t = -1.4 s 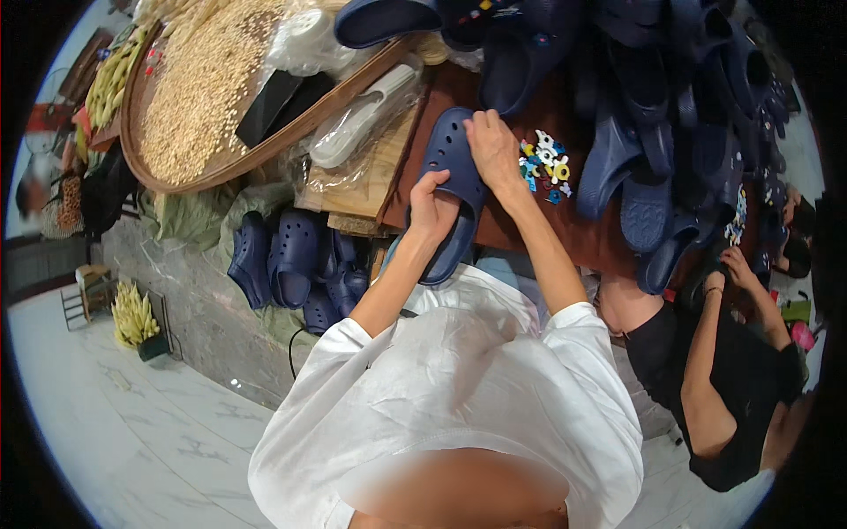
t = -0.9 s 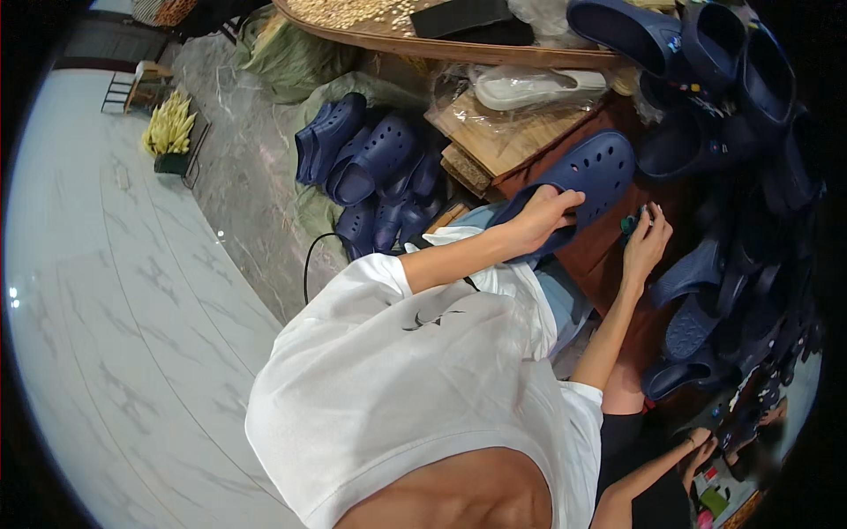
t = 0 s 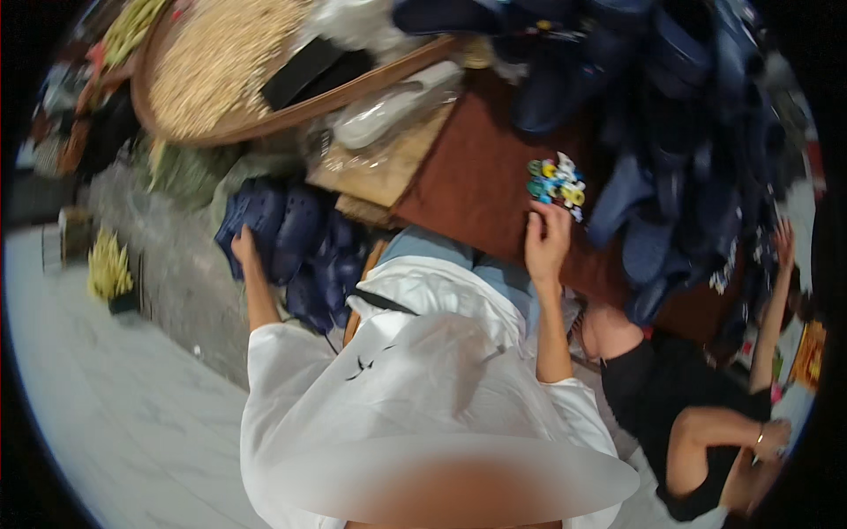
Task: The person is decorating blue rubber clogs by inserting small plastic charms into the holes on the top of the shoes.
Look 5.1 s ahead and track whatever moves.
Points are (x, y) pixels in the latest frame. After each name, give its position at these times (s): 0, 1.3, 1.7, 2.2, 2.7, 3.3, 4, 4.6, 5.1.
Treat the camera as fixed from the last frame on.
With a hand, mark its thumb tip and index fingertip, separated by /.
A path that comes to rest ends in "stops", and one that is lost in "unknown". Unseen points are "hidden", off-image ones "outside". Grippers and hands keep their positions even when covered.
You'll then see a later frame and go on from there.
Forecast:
navy blue rubber clog: (262, 225) (284, 217) stops
navy blue rubber clog: hidden (752, 67) (753, 95) (577, 218) (499, 219) stops
pale oval charm: hidden hidden hidden (624, 192) (624, 192) (526, 181) (536, 198) hidden hidden
left hand: (243, 223)/(243, 228) (481, 200)/(491, 189) (483, 200)/(494, 187) (463, 187)/(477, 179) (495, 192)/(482, 166) (492, 187)/(485, 170) (477, 184)/(478, 181) (489, 197)/(484, 183) (480, 189)/(481, 182)
right hand: (535, 215)/(535, 205) (703, 112)/(747, 124) (714, 103)/(738, 112) (502, 297)/(513, 292) (473, 293)/(480, 283) (514, 187)/(533, 194) (543, 191)/(536, 200) (519, 197)/(526, 221) (531, 198)/(524, 209)

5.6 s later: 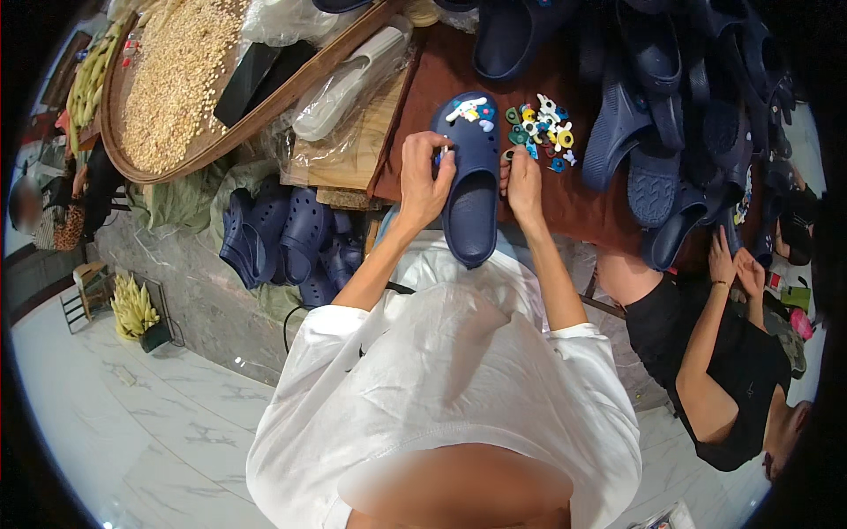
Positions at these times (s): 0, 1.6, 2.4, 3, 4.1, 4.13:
white and blue figure charm: (445, 151) (457, 147) (503, 130) hidden hidden hidden
white airplane charm: (466, 110) (466, 110) (466, 110) (466, 110) (503, 110) (503, 109)
left hand: (448, 156)/(445, 146) (462, 153)/(450, 145) (504, 138)/(497, 123) (475, 112)/(473, 94) (488, 117)/(482, 97) (488, 116)/(482, 97)
right hand: (516, 147)/(501, 166) (490, 181)/(496, 162) (510, 137)/(505, 127) (482, 131)/(516, 122) (496, 124)/(510, 105) (496, 124)/(510, 105)

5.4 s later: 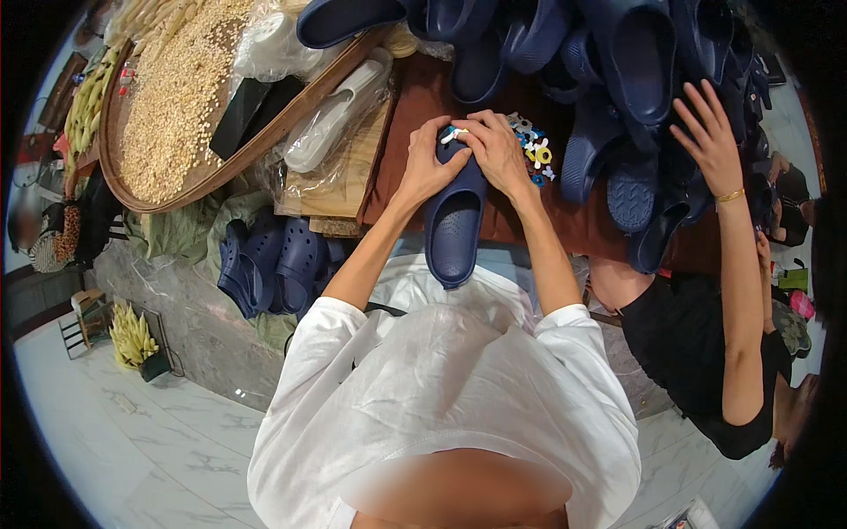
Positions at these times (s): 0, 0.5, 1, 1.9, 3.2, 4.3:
navy blue rubber clog: (455, 202) (457, 208) (457, 208) (457, 208) (457, 205) (443, 224)
navy blue rubber clog: (633, 50) (633, 50) (589, 127) outside stops
left hand: (465, 154)/(446, 117) (479, 135)/(434, 87) (547, 165)/(524, 68) outside (465, 78)/(440, 39) (429, 232)/(438, 192)
right hand: (463, 136)/(458, 126) (504, 145)/(505, 139) (517, 156)/(520, 161) (527, 137)/(543, 124) (475, 148)/(493, 148) (515, 162)/(526, 151)

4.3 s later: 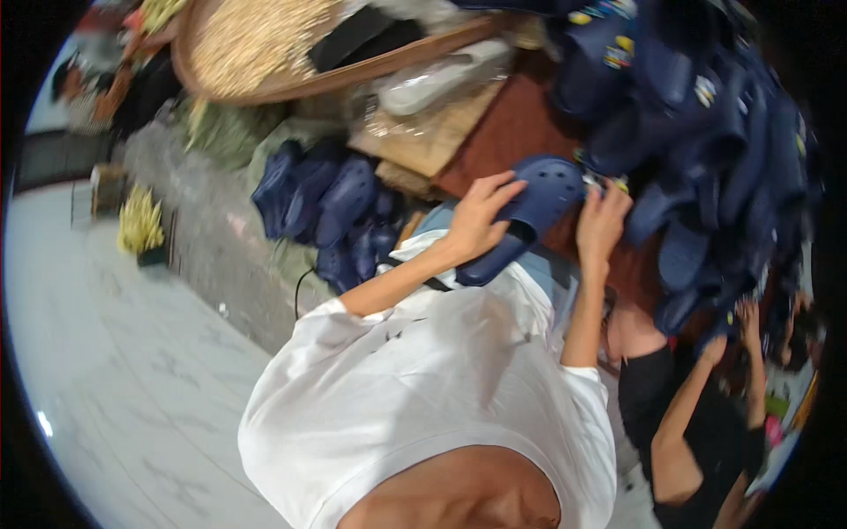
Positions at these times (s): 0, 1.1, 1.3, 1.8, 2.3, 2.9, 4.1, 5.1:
navy blue rubber clog: (523, 216) (361, 244) (365, 238) (387, 234) (382, 238) (383, 231) stops
navy blue rubber clog: (667, 50) (667, 50) (667, 50) (667, 50) (667, 50) (667, 50) (681, 22) (516, 174)
left hand: (497, 218)/(522, 184) (347, 262)/(354, 240) (353, 254)/(354, 232) (382, 252)/(362, 247) (374, 254)/(374, 251) (388, 238)/(385, 239) (490, 161)/(503, 154) (492, 172)/(481, 137)
right hand: (595, 186)/(608, 180) (587, 191)/(607, 177) (586, 192)/(605, 177) (586, 194)/(607, 180) (581, 193)/(602, 179) (583, 195)/(603, 179) (645, 102)/(655, 86) (488, 272)/(490, 258)

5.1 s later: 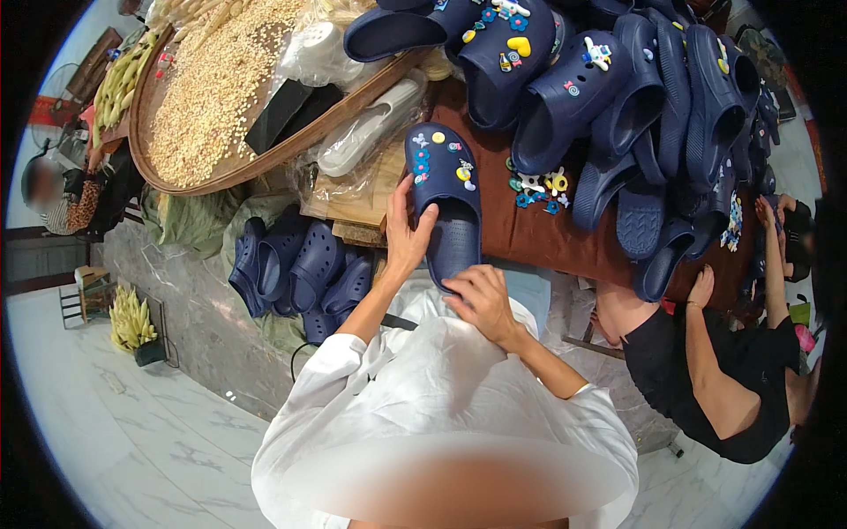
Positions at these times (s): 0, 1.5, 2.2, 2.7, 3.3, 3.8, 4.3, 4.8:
navy blue rubber clog: (446, 201) (462, 216) stops
lavender heart charm: (470, 186) (470, 186) (470, 186) (470, 186) (487, 215) hidden hidden hidden
small black and white charm: (466, 165) (466, 165) (492, 194) hidden hidden hidden hidden hidden
round yellow charm: (438, 138) (438, 138) (438, 138) (438, 138) (438, 138) (438, 138) (470, 155) (468, 153)
left hand: (430, 206)/(411, 176) (446, 232)/(437, 186) (453, 228)/(464, 196) (452, 227)/(462, 196) (453, 226)/(463, 196) (452, 237)/(450, 194) (461, 158)/(443, 137) (465, 161)/(443, 141)
right hand: (451, 297)/(449, 284) (504, 191)/(525, 192) (492, 185)/(499, 188) (528, 180)/(526, 187) (482, 211)/(496, 210) (530, 189)/(537, 184) (467, 164)/(480, 144) (470, 157)/(473, 142)

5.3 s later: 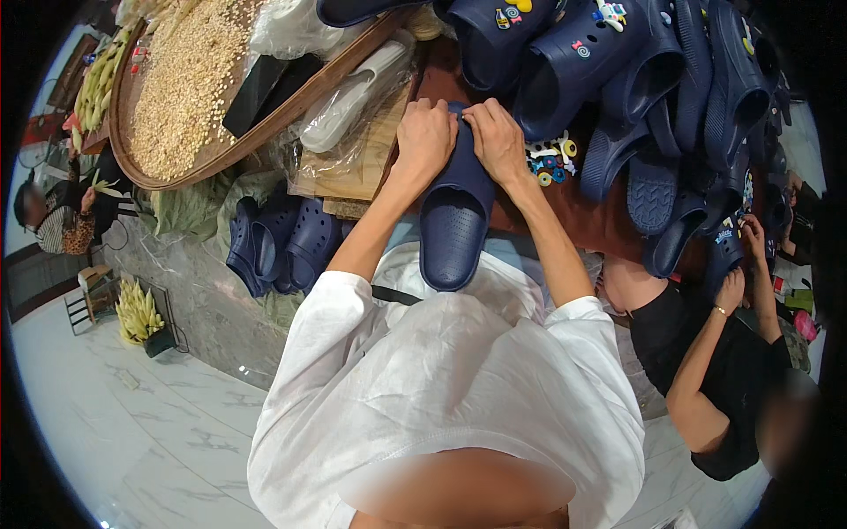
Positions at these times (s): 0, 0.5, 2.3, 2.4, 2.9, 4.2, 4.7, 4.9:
blue flower strip charm: hidden hidden hidden hidden (437, 148) hidden (443, 134) (470, 148)
left hand: (452, 114)/(443, 105) (455, 117)/(442, 108) (510, 134)/(509, 112) (467, 121)/(467, 98) (454, 167)/(423, 140) (446, 137)/(431, 148) (455, 133)/(438, 141) (485, 156)/(463, 149)
right hand: (469, 116)/(473, 115) (500, 125)/(498, 122) (527, 165)/(531, 151) (528, 166)/(530, 152) (454, 143)/(440, 123) (490, 165)/(496, 148) (467, 160)/(474, 136) (464, 157)/(466, 131)

